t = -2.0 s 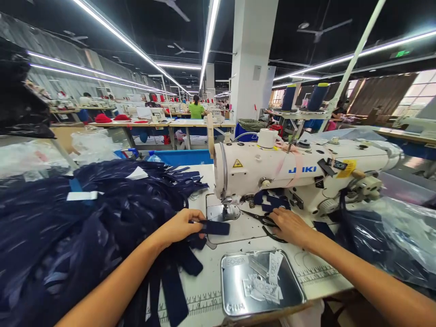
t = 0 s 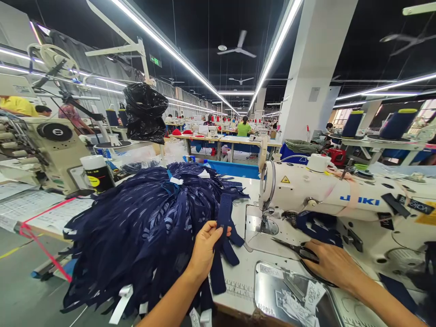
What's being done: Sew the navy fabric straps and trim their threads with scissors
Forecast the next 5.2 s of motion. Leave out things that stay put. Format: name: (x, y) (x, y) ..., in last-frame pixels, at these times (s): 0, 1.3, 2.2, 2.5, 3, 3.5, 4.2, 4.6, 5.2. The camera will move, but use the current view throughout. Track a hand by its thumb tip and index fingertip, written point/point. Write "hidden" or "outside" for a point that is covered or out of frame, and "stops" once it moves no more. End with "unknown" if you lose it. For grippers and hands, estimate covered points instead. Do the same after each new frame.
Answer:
navy fabric strap with white label: (224, 216) (250, 253) (256, 256) (257, 258) (263, 272) (261, 270) (261, 266) (263, 269) (248, 248)
black scissors: (298, 250) (305, 249) (305, 249) (305, 249) (305, 249) (301, 244) (300, 266) (292, 268) (301, 268)
left hand: (225, 228)/(220, 228) (234, 246)/(243, 245) (240, 251)/(249, 248) (241, 254)/(246, 260) (245, 270)/(251, 276) (249, 257)/(250, 263) (251, 256)/(252, 260) (252, 259)/(255, 266) (250, 262)/(258, 252)
right hand: (307, 255)/(308, 257) (254, 259)/(256, 267) (258, 260)/(263, 268) (258, 261)/(264, 267) (266, 271)/(270, 281) (319, 254)/(311, 253) (303, 276)/(309, 271) (301, 273)/(298, 263) (311, 280)/(320, 283)

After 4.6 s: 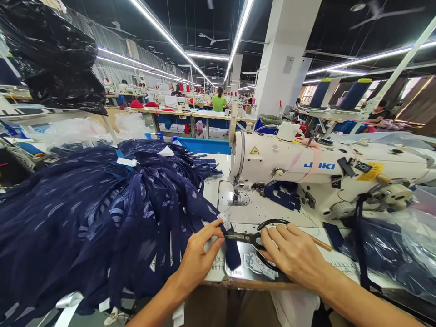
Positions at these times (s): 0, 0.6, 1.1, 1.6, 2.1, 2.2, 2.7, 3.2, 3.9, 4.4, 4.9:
navy fabric strap with white label: (230, 245) (215, 228) (232, 242) (200, 233) (193, 238) (192, 245) (186, 295) (181, 307) (185, 294) (186, 296) (185, 292)
black scissors: (256, 239) (265, 236) (278, 214) (274, 212) stops
small gray metal blade: hidden hidden hidden hidden hidden hidden (214, 251) (184, 285) (199, 267) (200, 268) (203, 268)
left hand: (219, 238)/(222, 243) (218, 241)/(225, 230) (214, 235)/(230, 231) (206, 216)/(205, 228) (197, 225)/(196, 235) (188, 230)/(195, 241) (187, 284)/(186, 279) (186, 288)/(193, 282) (185, 280)/(195, 277) (187, 280)/(194, 278) (190, 279)/(195, 282)
right hand: (264, 241)/(262, 232) (272, 246)/(279, 245) (280, 218)/(285, 217) (265, 234)/(266, 238) (262, 249)/(261, 252) (259, 246)/(262, 252) (218, 254)/(212, 244) (192, 291)/(175, 289) (198, 266)/(189, 261) (208, 269)/(194, 268) (210, 266)/(198, 266)

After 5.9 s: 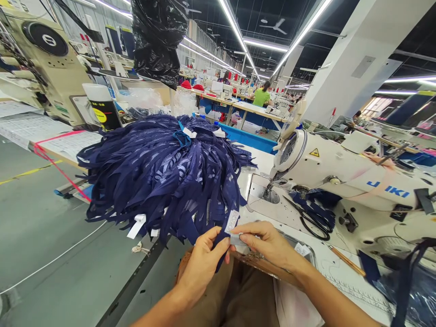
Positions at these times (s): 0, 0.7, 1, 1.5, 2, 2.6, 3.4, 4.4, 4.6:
navy fabric strap with white label: (222, 240) (221, 241) (222, 241) (223, 245) (221, 245) (222, 248) (223, 246) (219, 251) (219, 252)
small gray metal blade: (236, 239) (235, 233) (236, 233) (233, 232) (228, 231) (228, 235) (230, 233) (232, 244) (233, 247)
left hand: (231, 238)/(235, 244) (231, 241)/(232, 250) (232, 242)/(233, 248) (221, 235)/(225, 240) (221, 235)/(226, 246) (222, 237)/(226, 251) (225, 236)/(226, 247) (228, 237)/(222, 250) (229, 238)/(224, 250)
right hand: (240, 234)/(229, 236) (240, 232)/(230, 232) (242, 232)/(230, 230) (239, 232)/(227, 229) (233, 231)/(222, 227) (234, 236)/(222, 231) (236, 235)/(225, 229) (237, 241)/(222, 244) (237, 242)/(223, 247)

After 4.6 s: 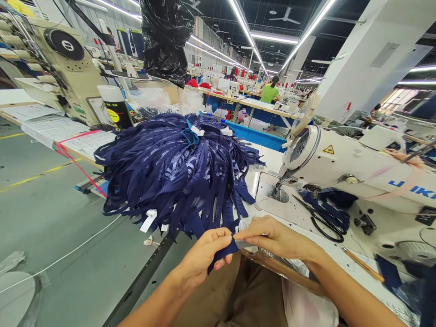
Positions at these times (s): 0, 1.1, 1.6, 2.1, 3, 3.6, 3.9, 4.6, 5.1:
navy fabric strap with white label: (228, 248) hidden hidden (262, 199) (268, 187) (269, 189) (269, 193) (270, 193) (274, 196)

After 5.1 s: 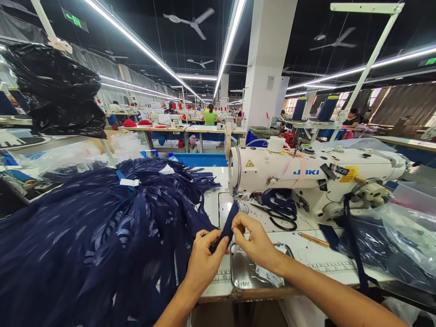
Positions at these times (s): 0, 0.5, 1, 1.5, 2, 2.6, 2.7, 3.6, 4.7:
navy fabric strap with white label: (229, 226) (228, 220) (212, 220) (219, 221) (214, 222) (222, 219) (228, 216) (227, 219) (225, 223)
left hand: (226, 236)/(227, 244) (225, 236)/(227, 248) (211, 226)/(212, 237) (219, 236)/(221, 242) (217, 231)/(217, 243) (220, 240)/(227, 244) (221, 242)/(228, 246) (218, 240)/(223, 254) (218, 240)/(221, 250)
right hand: (236, 231)/(237, 237) (232, 230)/(236, 237) outside (225, 234)/(226, 240) (225, 253)/(226, 264) (224, 231)/(223, 239) (225, 231)/(223, 241) (223, 234)/(220, 234) (224, 238)/(225, 251)

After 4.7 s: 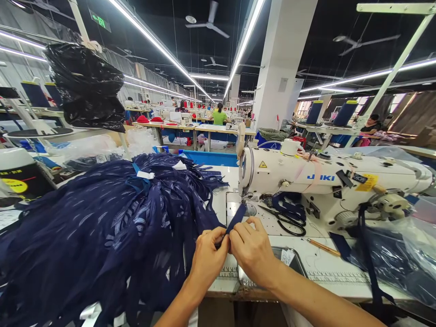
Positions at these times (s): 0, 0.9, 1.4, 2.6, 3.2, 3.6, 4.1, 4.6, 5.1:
navy fabric strap with white label: (235, 220) (252, 223) (256, 219) (248, 220) (247, 219) (247, 219) (252, 217) (253, 221) (251, 225)
small gray metal blade: (271, 263) (271, 263) (271, 263) (271, 263) (271, 263) (271, 263) (271, 263) (272, 257) (253, 222)
left hand: (227, 236)/(230, 246) (240, 229)/(244, 230) (246, 220)/(244, 214) (241, 218)/(244, 221) (240, 218)/(243, 222) (240, 219)/(242, 222) (241, 218)/(242, 220) (240, 219)/(243, 222) (239, 223)/(245, 225)
right hand: (234, 235)/(234, 247) (271, 214)/(264, 225) (265, 220)/(261, 215) (252, 221)/(248, 216) (251, 221)/(248, 224) (251, 221)/(250, 224) (260, 217)/(257, 216) (276, 259)/(278, 263) (255, 219)/(257, 226)

